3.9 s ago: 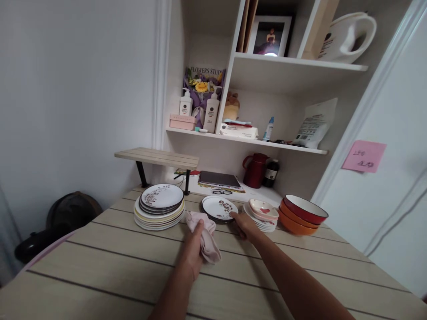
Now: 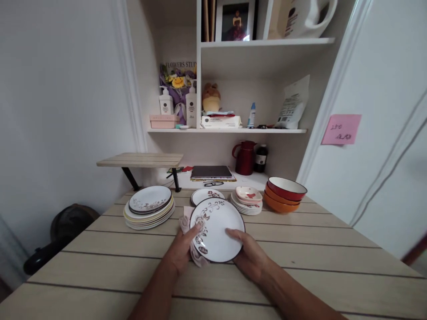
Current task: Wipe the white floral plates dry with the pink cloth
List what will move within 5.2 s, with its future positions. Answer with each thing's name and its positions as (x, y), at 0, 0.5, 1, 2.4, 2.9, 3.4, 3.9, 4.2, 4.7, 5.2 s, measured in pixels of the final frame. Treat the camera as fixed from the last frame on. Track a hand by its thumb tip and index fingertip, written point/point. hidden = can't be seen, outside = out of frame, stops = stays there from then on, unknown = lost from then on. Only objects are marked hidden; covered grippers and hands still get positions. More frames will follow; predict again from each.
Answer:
pink cloth: (191, 240) (179, 223) (178, 220) (201, 246) (212, 232) (230, 241) (203, 239) (214, 236) (209, 244) (208, 230)
white floral plate: (217, 230) (216, 232) (219, 235) (217, 251) (217, 242) (230, 227) (221, 243) (221, 239) (222, 239) (217, 250)
left hand: (203, 225)/(203, 217) (198, 224)/(189, 216) (188, 227)/(172, 209) (189, 248)/(199, 228) (210, 227)/(212, 214) (220, 249)/(235, 236) (202, 236)/(205, 222) (226, 236)/(228, 218) (203, 258)/(211, 234) (215, 238)/(222, 217)
right hand: (226, 230)/(217, 225) (226, 227)/(216, 226) (228, 222)/(216, 225) (226, 226)/(208, 232) (228, 224)/(210, 226) (243, 215)/(221, 220) (230, 225)/(212, 229) (232, 224)/(215, 226) (234, 221)/(217, 225) (228, 225)/(211, 228)

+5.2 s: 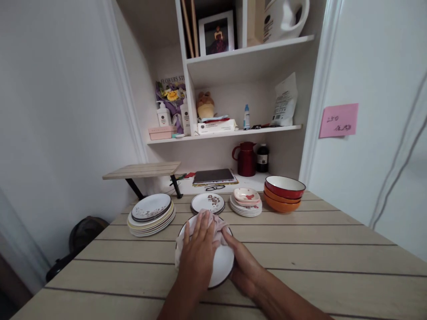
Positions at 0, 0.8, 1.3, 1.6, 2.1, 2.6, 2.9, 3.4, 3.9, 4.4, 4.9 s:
pink cloth: (204, 233) (194, 234) (200, 263) (213, 267) (215, 260) (215, 252) (216, 252) (201, 235) (204, 247) (216, 242) (216, 261)
white floral plate: (206, 252) (211, 243) (212, 240) (213, 237) (213, 234) (210, 238) (204, 242) (211, 242) (208, 243) (210, 239) (217, 233)
left hand: (211, 240)/(216, 219) (202, 238)/(198, 222) (204, 275)/(204, 252) (215, 288)/(219, 253) (220, 274)/(223, 247) (224, 265)/(222, 240) (216, 250)/(224, 231) (200, 235)/(197, 217) (201, 252)/(202, 231) (227, 235)/(228, 218) (215, 261)/(225, 241)
right hand: (222, 227)/(207, 231) (226, 224)/(211, 227) (228, 223)/(213, 227) (229, 221)/(213, 227) (229, 222)/(211, 228) (228, 223)/(210, 230) (223, 226)/(205, 231) (226, 224)/(210, 226) (225, 224)/(209, 229) (231, 219)/(211, 225) (235, 216)/(215, 224)

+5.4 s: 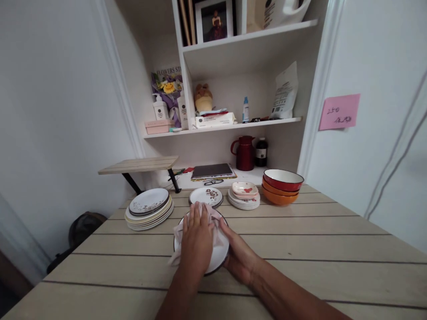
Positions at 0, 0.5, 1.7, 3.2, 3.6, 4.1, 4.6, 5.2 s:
pink cloth: (202, 233) (217, 247) (210, 254) (192, 230) (198, 229) (200, 251) (200, 228) (212, 252)
white floral plate: (202, 241) (213, 227) (220, 222) (210, 238) (208, 236) (218, 225) (210, 235) (220, 224)
left hand: (208, 225)/(206, 207) (219, 256)/(229, 235) (216, 260)/(227, 241) (195, 240)/(198, 220) (221, 232)/(218, 211) (211, 262)/(219, 241) (217, 235)/(212, 210) (227, 274)/(227, 244)
right hand: (219, 219)/(203, 224) (232, 211)/(211, 220) (238, 208)/(220, 213) (227, 214)/(209, 221) (225, 216)/(209, 220) (234, 209)/(219, 214) (224, 215)/(211, 220) (236, 209)/(222, 216)

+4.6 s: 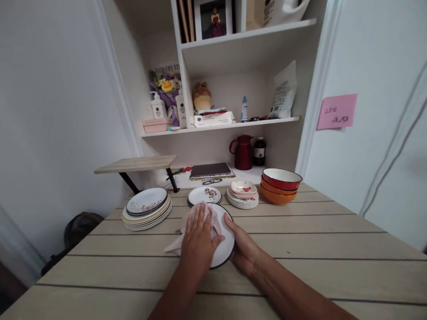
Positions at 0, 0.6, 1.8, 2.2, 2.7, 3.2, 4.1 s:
pink cloth: (199, 228) (212, 252) (239, 265) (225, 260) (220, 206) (207, 220) (218, 210)
white floral plate: (209, 236) (219, 224) (201, 215) (188, 214) (198, 220) (208, 224) (223, 235)
left hand: (216, 235)/(211, 210) (226, 274)/(226, 244) (193, 220)/(193, 208) (182, 219)/(179, 208) (193, 221)/(196, 214) (204, 224)/(207, 213) (215, 231)/(220, 223)
right hand: (223, 215)/(210, 219) (235, 208)/(221, 215) (243, 200)/(251, 187) (229, 265)/(228, 252) (224, 201)/(220, 198) (211, 245)/(203, 215) (224, 216)/(216, 211)

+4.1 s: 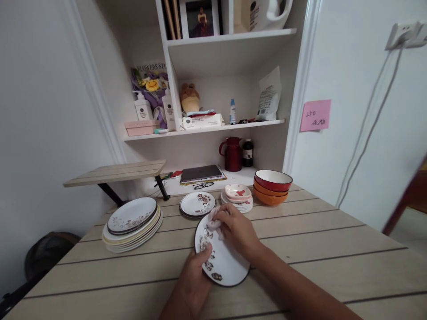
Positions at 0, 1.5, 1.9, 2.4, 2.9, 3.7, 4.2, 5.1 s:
pink cloth: (215, 220) (217, 229) (209, 259) (202, 238) (235, 282) (216, 262) (224, 247) (205, 265)
white floral plate: (222, 248) (219, 246) (212, 242) (225, 252) (214, 246) (222, 250) (209, 244) (212, 246)
left hand: (214, 244)/(218, 234) (206, 238)/(213, 226) (195, 235)/(208, 227) (198, 235)/(218, 231) (194, 235)/(213, 230) (199, 235)/(217, 229) (190, 236)/(203, 226) (191, 237)/(210, 231)
right hand: (222, 225)/(213, 221) (216, 225)/(210, 224) (206, 246)/(199, 241) (207, 246)/(197, 237) (222, 283)/(214, 284) (202, 253)/(196, 241) (234, 247)/(216, 251) (213, 277)/(196, 274)

